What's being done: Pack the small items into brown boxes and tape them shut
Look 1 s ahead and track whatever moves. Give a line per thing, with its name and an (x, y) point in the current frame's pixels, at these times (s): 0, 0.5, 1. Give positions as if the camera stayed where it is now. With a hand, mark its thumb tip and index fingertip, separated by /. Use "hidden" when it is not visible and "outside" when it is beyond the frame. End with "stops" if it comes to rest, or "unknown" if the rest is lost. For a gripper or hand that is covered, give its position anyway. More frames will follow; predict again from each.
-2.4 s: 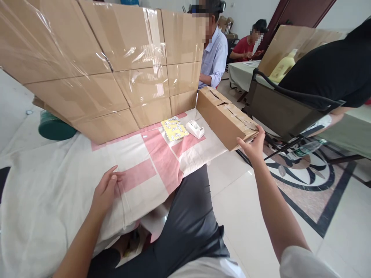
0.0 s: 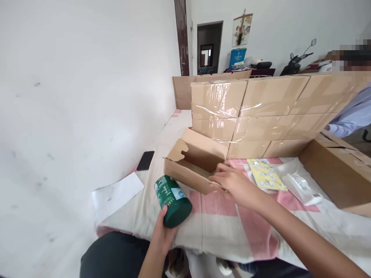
green canister: (173, 201) (177, 198) (258, 199)
small brown cardboard box: (196, 162) (237, 203) (240, 209)
left hand: (167, 205)/(167, 199) (184, 212)/(159, 184) (235, 218)/(241, 171)
right hand: (213, 182)/(214, 187) (275, 214)/(260, 208) (270, 216)/(262, 209)

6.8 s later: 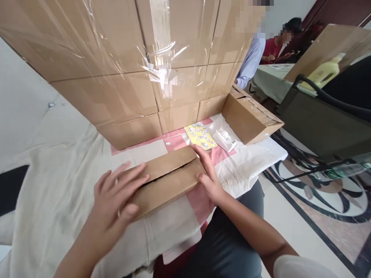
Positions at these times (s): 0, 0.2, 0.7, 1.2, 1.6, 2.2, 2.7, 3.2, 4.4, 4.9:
left hand: (139, 202)/(151, 180) (163, 206)/(163, 178) (163, 207)/(163, 177) (165, 204)/(165, 177) (163, 201)/(166, 177) stops
right hand: (195, 173)/(194, 147) (198, 168)/(191, 146) (235, 133)/(233, 141) (229, 137)/(229, 141) (231, 136)/(230, 141) (226, 138)/(229, 141) (224, 129)/(230, 140) (226, 125)/(227, 139) (228, 135)/(233, 142) (229, 141)/(231, 144)

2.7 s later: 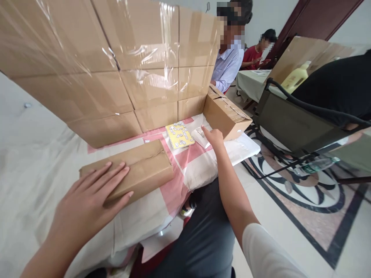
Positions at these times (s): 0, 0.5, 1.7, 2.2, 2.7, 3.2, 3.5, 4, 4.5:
right hand: (201, 127)/(206, 137) (201, 123)/(203, 136) (204, 132)/(208, 138) (205, 138)/(206, 141) unknown

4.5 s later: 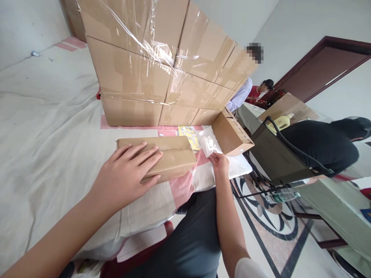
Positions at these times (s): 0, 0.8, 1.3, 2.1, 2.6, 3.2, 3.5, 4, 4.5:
strip of clear tape: hidden (210, 154) (209, 157) (191, 170) (154, 178) (108, 157) (123, 160) (127, 183) (129, 173)
left hand: (155, 171)/(161, 154) (156, 171)/(161, 155) (157, 172)/(160, 155) (160, 179)/(165, 167) (155, 177)/(157, 183) (93, 145)/(91, 161) (124, 152)/(115, 160) (129, 164)/(112, 163) (129, 162)/(114, 161)
right hand: (215, 153)/(220, 157) (214, 150)/(219, 160) (213, 153)/(213, 157) (195, 174)/(202, 194) (155, 186)/(165, 202) (161, 158)/(163, 162) (155, 155)/(146, 157) (135, 182)/(133, 192) (126, 192)/(141, 190)

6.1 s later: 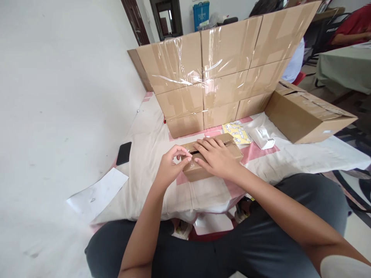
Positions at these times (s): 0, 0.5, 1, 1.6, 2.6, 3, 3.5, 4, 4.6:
small white label sticker: hidden hidden hidden hidden hidden hidden (235, 132) (245, 145) (253, 145)
left hand: (190, 158)/(186, 154) (189, 161)/(188, 153) (189, 159)/(184, 146) (193, 161)/(191, 152) (185, 167)/(196, 164) (173, 164)/(181, 161) (181, 162)/(186, 160) (236, 149)/(230, 143) (249, 144)/(245, 152)
right hand: (195, 159)/(194, 145) (195, 158)/(194, 145) (195, 158)/(194, 145) (196, 158)/(195, 148) (236, 130)/(232, 132) (232, 142)/(232, 142) (233, 133)/(234, 137) (256, 148)/(251, 147) (263, 144)/(257, 144)

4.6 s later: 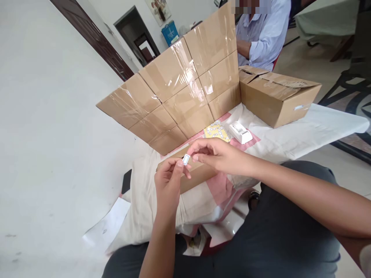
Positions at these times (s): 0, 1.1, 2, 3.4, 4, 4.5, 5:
small white label sticker: (186, 159) (191, 160) (191, 161) (182, 170) (183, 173) stops
left hand: (181, 160)/(185, 165) (190, 164)/(191, 168) (190, 167)/(190, 169) (182, 176)/(182, 181) (183, 179)/(184, 184) stops
right hand: (192, 156)/(189, 157) (187, 163)/(198, 171) (186, 165)/(197, 171) (189, 172)/(187, 173) (188, 177)/(189, 181) (189, 175)/(189, 182) (190, 173)/(187, 182)

